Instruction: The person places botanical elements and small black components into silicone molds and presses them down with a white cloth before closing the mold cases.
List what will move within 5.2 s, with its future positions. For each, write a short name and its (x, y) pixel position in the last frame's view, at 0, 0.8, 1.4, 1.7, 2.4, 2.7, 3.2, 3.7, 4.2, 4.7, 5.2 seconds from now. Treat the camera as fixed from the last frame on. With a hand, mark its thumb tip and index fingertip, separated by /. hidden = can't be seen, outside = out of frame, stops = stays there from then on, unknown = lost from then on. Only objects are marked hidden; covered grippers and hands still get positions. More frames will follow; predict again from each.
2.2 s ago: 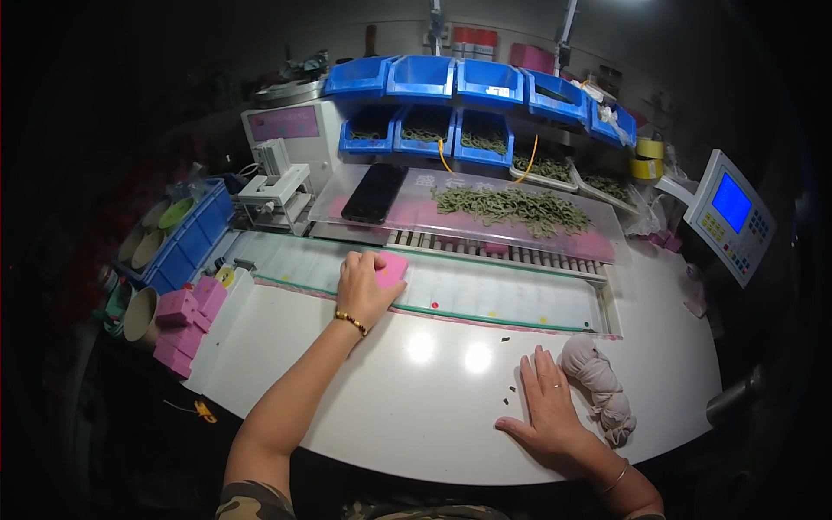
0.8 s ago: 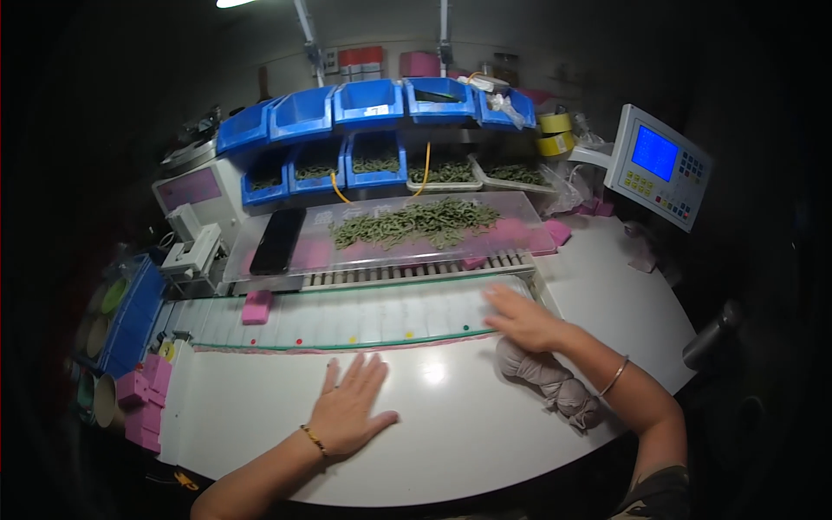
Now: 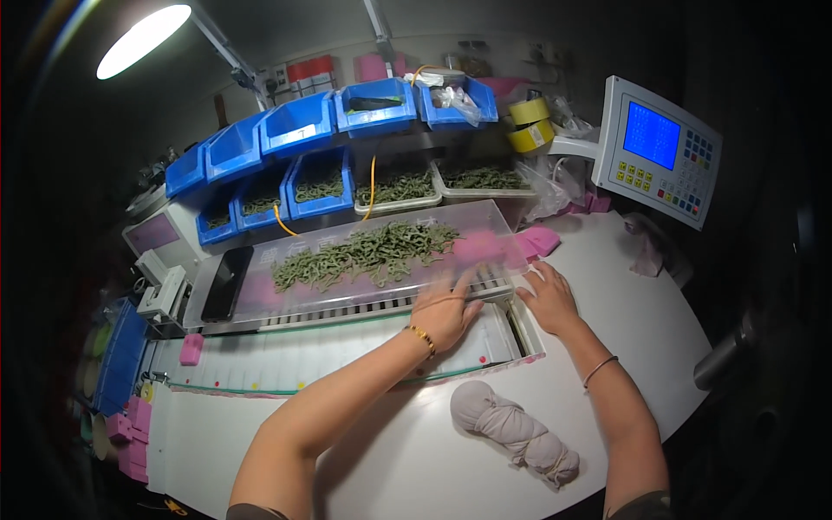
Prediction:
pink mold with blue and yellow cavity: (541, 240) (540, 240) (584, 314) (539, 359) (359, 426) (359, 426) (359, 426) (359, 426) (363, 444) (362, 496) (367, 489)
pink mold with purple cavity: (519, 250) (523, 248) (558, 321) (502, 362) (315, 423) stops
pink mold with yellow dot: hidden (503, 257) (534, 332) (468, 369) (274, 428) stops
left hand: (479, 306)/(470, 271) (507, 279)/(493, 252) (531, 355)/(524, 314) (460, 400)/(458, 354) (292, 427)/(280, 402) (311, 430)/(291, 396) (315, 429)/(294, 397) (296, 421)/(282, 393) (271, 428)/(253, 403) (373, 504)/(372, 475) (338, 449)/(357, 447)
right hand: (519, 292)/(525, 271) (538, 236)/(542, 229) (586, 298)/(595, 299) (548, 337)/(556, 333) (441, 303)/(444, 290) (418, 292)/(430, 282) (359, 286)/(375, 273) (361, 350)/(373, 304) (389, 453)/(354, 418) (384, 499)/(374, 486) outside/(398, 518)

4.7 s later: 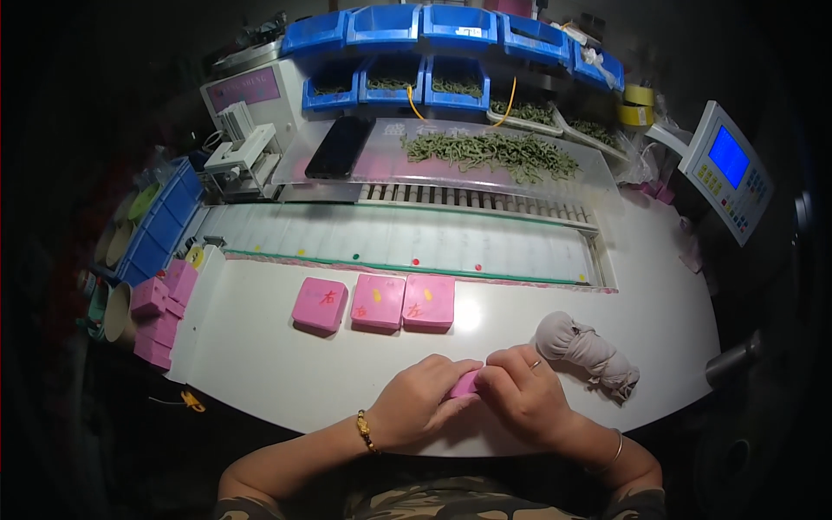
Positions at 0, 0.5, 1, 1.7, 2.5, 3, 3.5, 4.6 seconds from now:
dark green molded piece: hidden (458, 362) (460, 367) (456, 378) (496, 288) (467, 316) (459, 324) (472, 313)
left hand: (468, 398)/(475, 364) (441, 333)/(451, 337) (453, 350)/(459, 350) (452, 342)/(462, 345) (492, 354)/(492, 343) (473, 314)/(475, 309) (470, 327)/(469, 320) (478, 331)/(474, 282)
right hand: (485, 390)/(483, 374) (493, 426)/(489, 416) (476, 387)/(476, 360) (473, 385)/(471, 372) (517, 277)/(507, 273) (489, 311)/(484, 302) (486, 327)/(487, 322) (490, 316)/(492, 317)

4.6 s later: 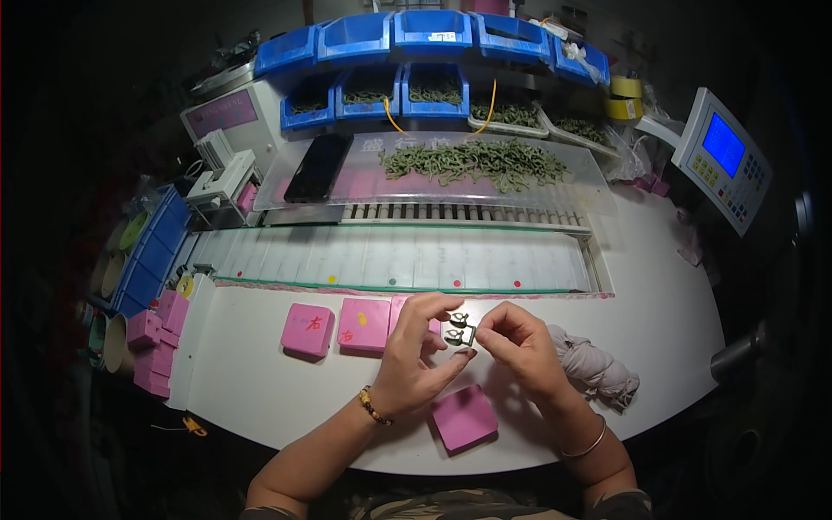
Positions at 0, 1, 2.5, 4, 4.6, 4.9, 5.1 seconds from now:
pink mold with blue and yellow cavity: (463, 417) (463, 417) (444, 380) (445, 379) (440, 386) (441, 383) (445, 379)
white cloth bundle: (591, 365) (591, 365) (591, 365) (500, 415) (486, 366) (512, 354) (559, 352)
dark green molded piece: (460, 330) (533, 113) hidden hidden hidden hidden hidden
left hand: (466, 350)/(458, 301) (450, 335)/(439, 300) (432, 345)/(431, 332) (442, 426)/(433, 329) (439, 427)/(418, 326) (445, 433)/(414, 322) (443, 426)/(414, 320)
right hand: (477, 335)/(480, 336) (538, 114)/(536, 114) (477, 437)/(472, 418) (496, 430)/(451, 416) (491, 400)/(446, 375) (506, 377)/(471, 357) (551, 364)/(524, 335)

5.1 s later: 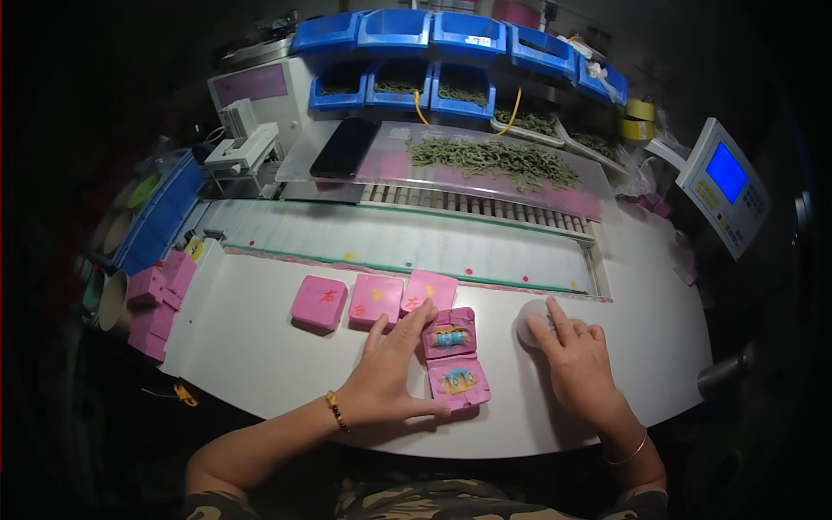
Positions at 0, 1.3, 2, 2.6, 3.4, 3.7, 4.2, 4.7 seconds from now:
pink mold with blue and yellow cavity: (455, 359) (460, 343) (363, 227) (367, 215) (322, 211) stops
pink mold with purple cavity: (429, 294) (429, 294) (429, 294) (429, 294) (429, 294) (429, 294) (435, 298) (444, 311)
white cloth bundle: (559, 346) (579, 352) stops
left hand: (444, 410)/(427, 301) (430, 350)/(423, 321) (376, 237)/(349, 219) (371, 229)/(365, 239) (399, 281)/(383, 296) (399, 281)/(386, 295) (431, 323)/(438, 280) (441, 336)/(445, 289)
right hand: (550, 358)/(528, 327) (470, 352)/(485, 334) (531, 326)/(531, 298) (658, 279)/(662, 266) (689, 242)/(699, 232) (699, 239)/(707, 231) (665, 247)/(667, 233) (540, 362)/(543, 338)

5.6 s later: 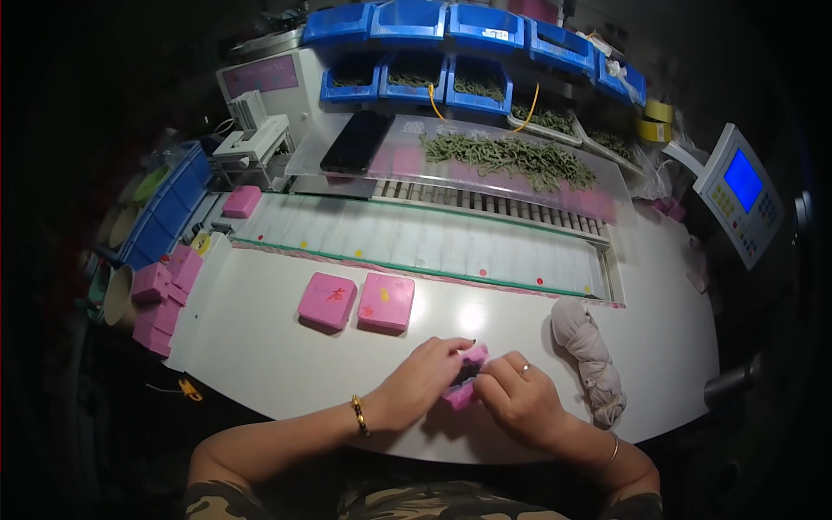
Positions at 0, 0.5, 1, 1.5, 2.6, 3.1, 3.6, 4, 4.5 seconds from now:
dark green molded piece: (465, 372) (458, 356) (452, 369) (457, 366) (470, 364) (514, 292) (487, 317) (481, 319) (484, 325)
left hand: (456, 364)/(467, 341) (441, 343)/(451, 332) (445, 351)/(452, 338) (442, 341)/(455, 336) (442, 333)/(456, 333) (492, 363)/(491, 334) (492, 316)/(496, 307) (487, 315)/(486, 313) (492, 324)/(496, 317)
right hand: (487, 395)/(482, 387) (481, 390)/(484, 378) (464, 366)/(464, 351) (467, 368)/(464, 347) (482, 367)/(485, 357) (530, 282)/(519, 280) (506, 312)/(494, 308) (506, 315)/(506, 299) (513, 323)/(513, 328)

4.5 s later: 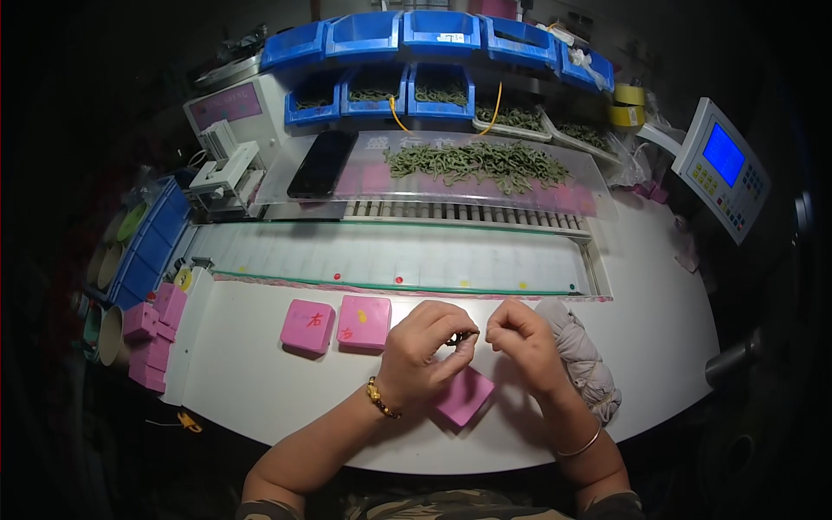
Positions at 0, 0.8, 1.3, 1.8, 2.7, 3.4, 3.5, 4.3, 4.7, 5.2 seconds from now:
dark green molded piece: (459, 338) (463, 318) (462, 315) (463, 315) (473, 310) (476, 308) (476, 310) (470, 317) (473, 312) (515, 256)
left hand: (467, 335)/(470, 329) (465, 339)/(450, 275) (462, 337)/(451, 293) (456, 332)/(443, 285) (453, 322)/(457, 320) (456, 322)/(458, 316) (458, 326)/(457, 316) (454, 326)/(451, 323) (452, 324)/(445, 324) (448, 326)/(453, 320)
right hand: (490, 332)/(490, 337) (480, 323)/(482, 327) (482, 321)/(484, 322) (476, 328)/(478, 327) (484, 328)/(493, 325) (487, 327)/(497, 325) (485, 329)/(496, 328) (477, 334)/(490, 335) (483, 330)/(494, 331) (528, 253)/(532, 250)

